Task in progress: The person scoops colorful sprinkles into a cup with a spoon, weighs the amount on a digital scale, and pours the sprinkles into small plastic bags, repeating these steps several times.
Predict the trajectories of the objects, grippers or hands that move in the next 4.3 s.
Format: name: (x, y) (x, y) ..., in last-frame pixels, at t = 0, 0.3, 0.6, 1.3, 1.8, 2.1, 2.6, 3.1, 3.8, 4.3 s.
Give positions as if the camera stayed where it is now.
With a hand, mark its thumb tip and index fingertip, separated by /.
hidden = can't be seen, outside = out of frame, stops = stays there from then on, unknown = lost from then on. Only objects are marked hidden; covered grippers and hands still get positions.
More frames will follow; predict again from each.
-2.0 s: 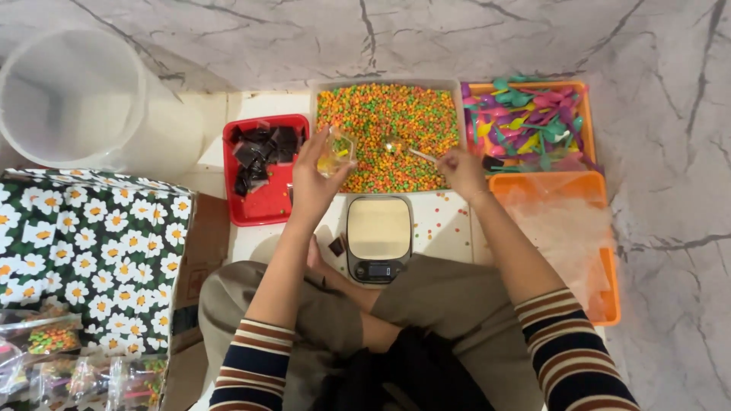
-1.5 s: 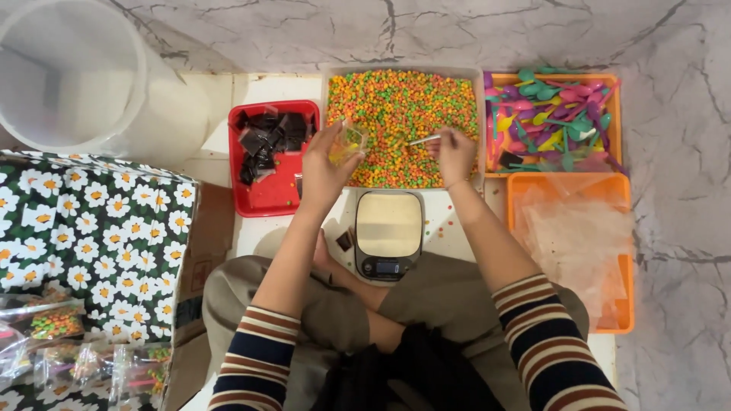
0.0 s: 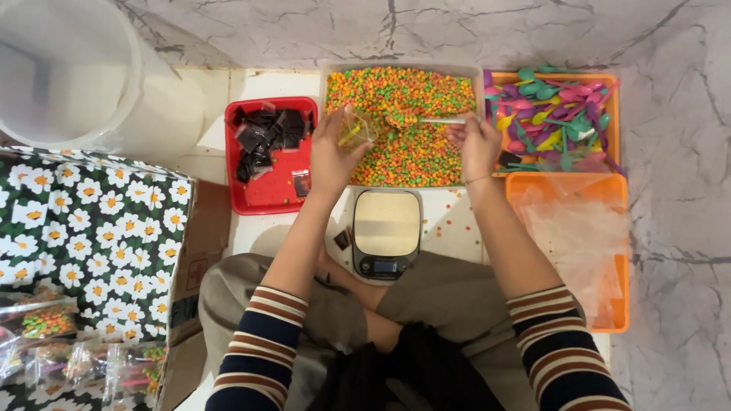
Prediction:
metal spoon: (429, 120) (429, 105) (411, 106) (430, 124) (391, 135) (425, 129) (420, 134) (404, 120) (405, 155) (405, 155)
small clear bag with sprinkles and yellow spoon: (355, 131) (368, 134) (375, 130) (357, 142) (373, 144) (353, 147) (355, 148) (367, 153) (332, 298) (372, 273)
left hand: (374, 148)/(346, 109) (383, 149)/(356, 111) (388, 148)/(359, 108) (372, 154)/(345, 119) (384, 157)/(359, 122) (364, 151)/(346, 129) (370, 158)/(342, 123) (385, 156)/(355, 120) (378, 230)/(354, 193) (273, 291)/(241, 272)
right hand: (473, 116)/(463, 117) (479, 91)/(464, 96) (442, 108)/(430, 102) (471, 120)/(460, 119) (407, 133)/(398, 132) (444, 126)/(435, 125) (463, 129)/(450, 130) (443, 129)/(430, 123) (366, 239)/(364, 219) (414, 231)/(417, 227)

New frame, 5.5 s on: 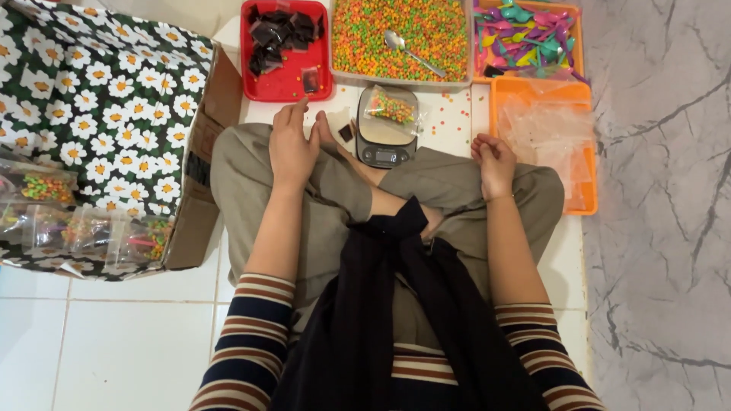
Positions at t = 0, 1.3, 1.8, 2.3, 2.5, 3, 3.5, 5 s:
small clear bag with sprinkles and yellow spoon: (393, 110) (369, 86) (206, 40) (179, 39) (185, 41) (269, 50) (392, 116) (439, 171)
small dark chocolate packet: hidden hidden hidden hidden (264, 55) (288, 51) (384, 124) (432, 163)
left hand: (319, 127)/(307, 100) (371, 142)/(350, 70) (252, 58)/(197, 23) (228, 59)/(173, 20) (230, 61)/(177, 24) (304, 80)/(269, 27) (409, 143)/(383, 109) (457, 157)/(459, 155)
right hand: (483, 144)/(481, 135) (395, 100)/(398, 95) (293, 56)/(287, 47) (267, 71)/(258, 58) (263, 68)/(261, 53) (295, 62)/(293, 60) (396, 134)/(400, 136) (457, 159)/(459, 157)

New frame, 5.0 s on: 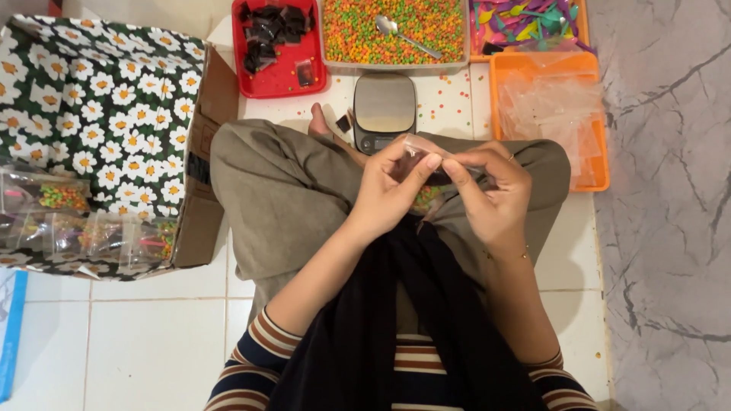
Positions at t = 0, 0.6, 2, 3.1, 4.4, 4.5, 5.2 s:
small clear bag with sprinkles and yellow spoon: (424, 177) (398, 179) (19, 202) (85, 178) stops
small dark chocolate packet: (419, 167) (385, 179) hidden hidden hidden hidden hidden
small empty clear plastic bag: hidden hidden hidden hidden (484, 86) (489, 85) (476, 114)
left hand: (444, 159)/(446, 157) (376, 173)/(380, 163) (33, 207)/outside (311, 104)/(311, 95) (470, 103)/(473, 101) (474, 108)/(476, 109) (480, 123)/(472, 129)
right hand: (446, 160)/(448, 158) (421, 173)/(424, 164) (404, 172)/(400, 150) (541, 112)/(541, 102) (475, 121)/(485, 101) (479, 118)/(495, 94) (479, 127)/(483, 112)

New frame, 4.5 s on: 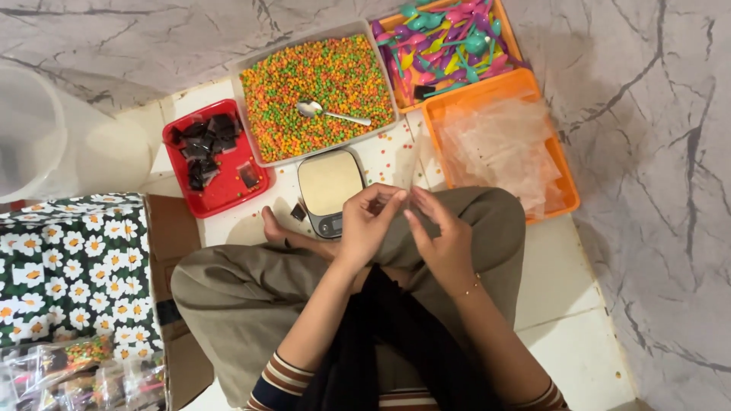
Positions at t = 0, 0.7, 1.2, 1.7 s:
small empty clear plastic bag: (408, 174) (406, 202) (410, 164) (397, 115)
left hand: (403, 196)/(405, 196) (414, 209)/(408, 216) (414, 211)/(412, 135) (413, 138)/(399, 85)
right hand: (406, 214)/(413, 187) (412, 217)/(412, 200) (420, 183)/(422, 174) (442, 72)/(441, 65)

